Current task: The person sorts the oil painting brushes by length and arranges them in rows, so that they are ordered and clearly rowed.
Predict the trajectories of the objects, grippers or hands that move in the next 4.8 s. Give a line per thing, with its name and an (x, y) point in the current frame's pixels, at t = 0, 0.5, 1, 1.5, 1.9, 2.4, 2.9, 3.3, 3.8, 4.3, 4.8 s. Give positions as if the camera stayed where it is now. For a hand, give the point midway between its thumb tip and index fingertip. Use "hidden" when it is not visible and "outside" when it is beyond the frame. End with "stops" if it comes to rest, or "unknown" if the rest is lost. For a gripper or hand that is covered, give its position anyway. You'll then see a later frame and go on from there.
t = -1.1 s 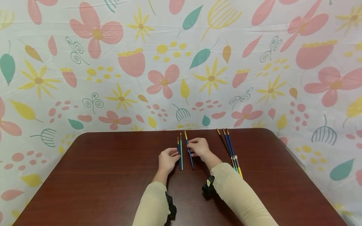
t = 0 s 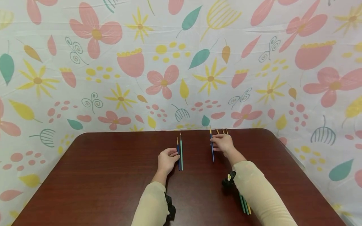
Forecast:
blue paintbrush: (212, 145) (227, 141) (233, 139) (233, 140) (231, 143) stops
right hand: (218, 137) (233, 134) (240, 133) (240, 135) (240, 136) (241, 136) (234, 134) (223, 136) (206, 142) (191, 145) (189, 145)

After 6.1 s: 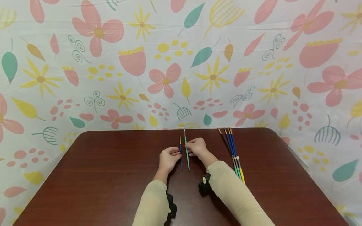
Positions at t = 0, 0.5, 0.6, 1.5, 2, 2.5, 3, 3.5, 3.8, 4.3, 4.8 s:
teal paintbrush: (187, 150) (195, 153) (198, 153) (230, 158) (242, 166) (247, 176) (246, 181) stops
right hand: (192, 144) (200, 147) (203, 147) (236, 152) (247, 159) (252, 169) (252, 174) stops

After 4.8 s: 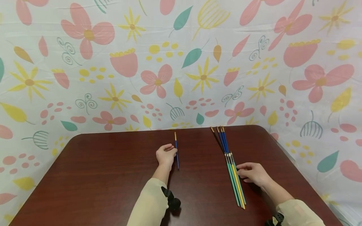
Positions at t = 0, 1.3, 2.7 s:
blue paintbrush: (176, 151) (210, 142) (220, 141)
left hand: (181, 147) (214, 139) (225, 136)

